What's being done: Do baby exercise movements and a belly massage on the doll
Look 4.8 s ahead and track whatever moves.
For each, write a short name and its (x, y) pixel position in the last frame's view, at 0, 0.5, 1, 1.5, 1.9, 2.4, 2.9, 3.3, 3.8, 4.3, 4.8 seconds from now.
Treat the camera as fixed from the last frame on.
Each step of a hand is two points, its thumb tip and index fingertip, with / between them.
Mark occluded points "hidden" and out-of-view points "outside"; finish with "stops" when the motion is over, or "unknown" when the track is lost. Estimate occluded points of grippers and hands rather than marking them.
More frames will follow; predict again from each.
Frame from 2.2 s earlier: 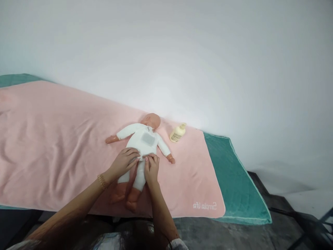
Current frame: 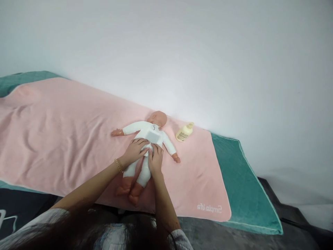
left hand: (148, 147)/(150, 143) (153, 134)/(155, 132) (153, 132)/(154, 133) (153, 134)/(154, 135) (153, 134)/(155, 133) (145, 143)/(149, 145) (146, 148)/(146, 154) (144, 149)/(147, 149) (147, 145)/(148, 147) (148, 146)/(149, 145) (150, 147)/(150, 144)
right hand: (151, 149)/(150, 143) (158, 135)/(156, 133) (157, 134)/(154, 132) (156, 135)/(153, 134) (156, 134)/(153, 131) (154, 153)/(150, 148) (152, 155)/(146, 153) (151, 156)/(149, 150) (151, 151)/(149, 147) (152, 148)/(149, 146) (150, 147)/(150, 144)

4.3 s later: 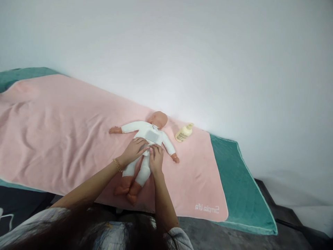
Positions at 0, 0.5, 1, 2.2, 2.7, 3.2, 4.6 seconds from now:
left hand: (148, 146)/(149, 145) (149, 146)/(149, 143) (151, 135)/(151, 135) (151, 134)/(151, 133) (152, 134)/(153, 131) (143, 149)/(147, 149) (143, 150)/(147, 147)
right hand: (152, 147)/(148, 146) (150, 147)/(149, 143) (156, 133)/(153, 132) (153, 135)/(153, 132) (154, 135)/(153, 130) (153, 154)/(149, 151) (152, 151)/(149, 148)

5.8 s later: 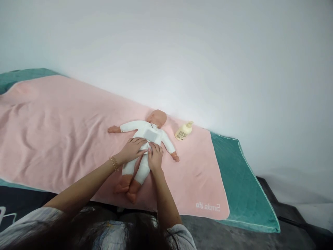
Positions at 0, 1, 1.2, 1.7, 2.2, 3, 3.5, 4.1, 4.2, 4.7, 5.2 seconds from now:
left hand: (146, 149)/(148, 142) (149, 133)/(151, 129) (148, 133)/(150, 128) (149, 133)/(151, 128) (147, 132)/(149, 130) (142, 148)/(142, 151) (142, 146)/(144, 148) (143, 145)/(146, 146) (144, 144)/(145, 146) (144, 144)/(148, 143) (149, 132)/(150, 135)
right hand: (149, 147)/(148, 142) (153, 132)/(151, 130) (152, 131)/(150, 129) (150, 131)/(152, 128) (154, 134)/(154, 131) (149, 152)/(144, 152) (150, 150)/(146, 149) (152, 148)/(147, 146) (152, 147)/(147, 146) (152, 148)/(149, 142) (159, 137)/(154, 135)

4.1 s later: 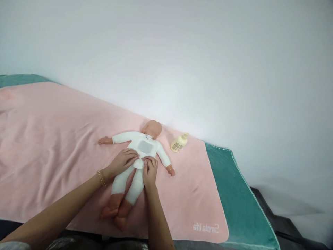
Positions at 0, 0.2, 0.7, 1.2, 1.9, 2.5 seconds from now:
left hand: (137, 158)/(139, 159) (138, 157)/(139, 159) (137, 157)/(142, 156) (144, 144)/(144, 148) (145, 143)/(146, 144) (144, 143)/(146, 143)
right hand: (146, 161)/(141, 159) (146, 161)/(141, 159) (146, 161)/(143, 155) (154, 149)/(149, 147) (150, 146)/(147, 144) (150, 146)/(147, 142)

